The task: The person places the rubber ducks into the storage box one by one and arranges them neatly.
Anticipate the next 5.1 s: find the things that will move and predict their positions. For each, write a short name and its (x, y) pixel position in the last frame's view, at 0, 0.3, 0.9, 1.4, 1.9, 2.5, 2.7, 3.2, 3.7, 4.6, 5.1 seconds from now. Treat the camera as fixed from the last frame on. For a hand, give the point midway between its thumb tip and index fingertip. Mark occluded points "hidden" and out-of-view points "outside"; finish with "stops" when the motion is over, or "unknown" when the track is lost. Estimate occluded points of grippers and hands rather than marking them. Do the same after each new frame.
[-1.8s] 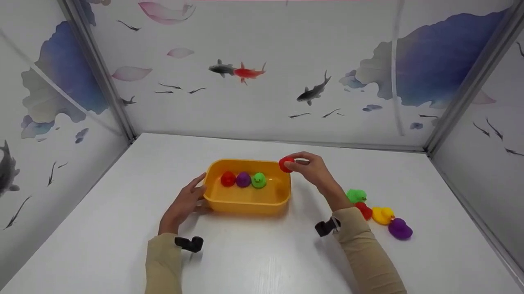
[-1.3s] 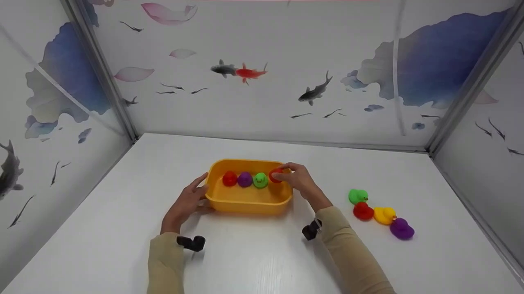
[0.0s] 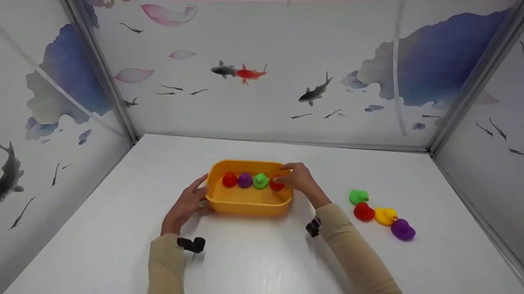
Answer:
red rubber duck: (364, 212) (364, 212) (364, 212) (364, 212) (364, 212) (364, 212) (364, 212) (364, 212) (365, 211) (362, 188) (354, 187)
right hand: (281, 174) (293, 178) (341, 181) (379, 181) (377, 194) (369, 204) (368, 205) (365, 208) (365, 207) (365, 185) (357, 185)

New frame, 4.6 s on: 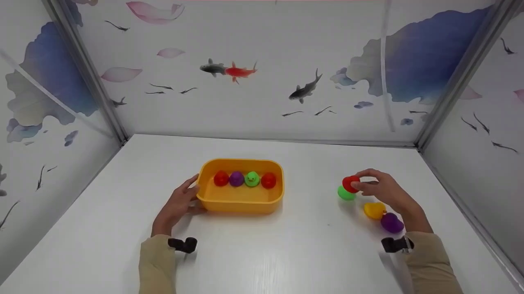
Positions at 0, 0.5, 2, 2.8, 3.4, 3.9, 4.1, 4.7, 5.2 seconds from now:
red rubber duck: (351, 184) (343, 182) (291, 166) (253, 176) (232, 184) (223, 191) (220, 193) (214, 194) (215, 194)
right hand: (355, 181) (347, 181) (295, 165) (257, 173) (236, 182) (228, 189) (224, 191) (219, 192) (226, 188)

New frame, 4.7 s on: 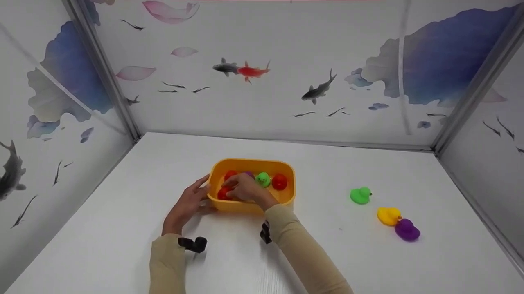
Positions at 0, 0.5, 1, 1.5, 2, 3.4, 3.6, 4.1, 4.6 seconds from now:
right hand: (230, 192) (237, 189) (264, 192) (304, 176) (338, 170) (366, 186) (367, 188) stops

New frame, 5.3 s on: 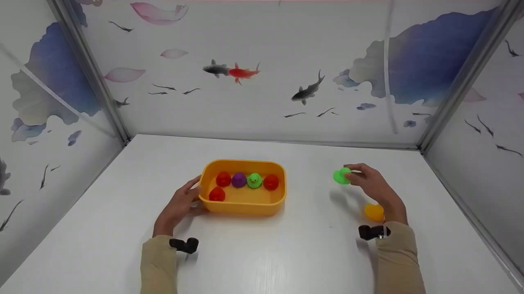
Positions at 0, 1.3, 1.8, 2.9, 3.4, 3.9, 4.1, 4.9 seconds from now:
green rubber duck: (342, 176) (303, 172) (278, 169) (241, 190) (236, 193) stops
right hand: (347, 172) (304, 168) (277, 167) (243, 188) (237, 192) (236, 194) (241, 190) (293, 180)

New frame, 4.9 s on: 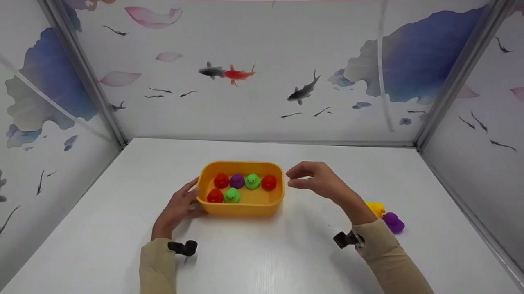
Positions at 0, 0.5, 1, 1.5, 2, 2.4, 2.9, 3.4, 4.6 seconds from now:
yellow rubber duck: (375, 210) (375, 210) (375, 210) (375, 210) (375, 210) (373, 209) (372, 203) (370, 192) (333, 181)
right hand: (291, 180) (328, 178) (376, 175) (382, 193) (379, 204) (377, 205) (377, 200) (374, 189) (335, 179)

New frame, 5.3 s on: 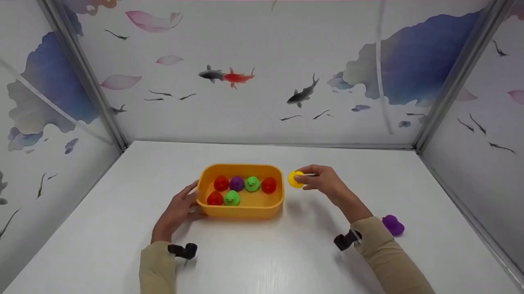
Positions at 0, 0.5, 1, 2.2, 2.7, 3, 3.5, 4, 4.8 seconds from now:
yellow rubber duck: (296, 179) (269, 176) (256, 179) (250, 197) stops
right hand: (298, 176) (271, 173) (259, 176) (250, 194) (251, 192) (260, 187) (292, 184) (333, 185) (387, 190)

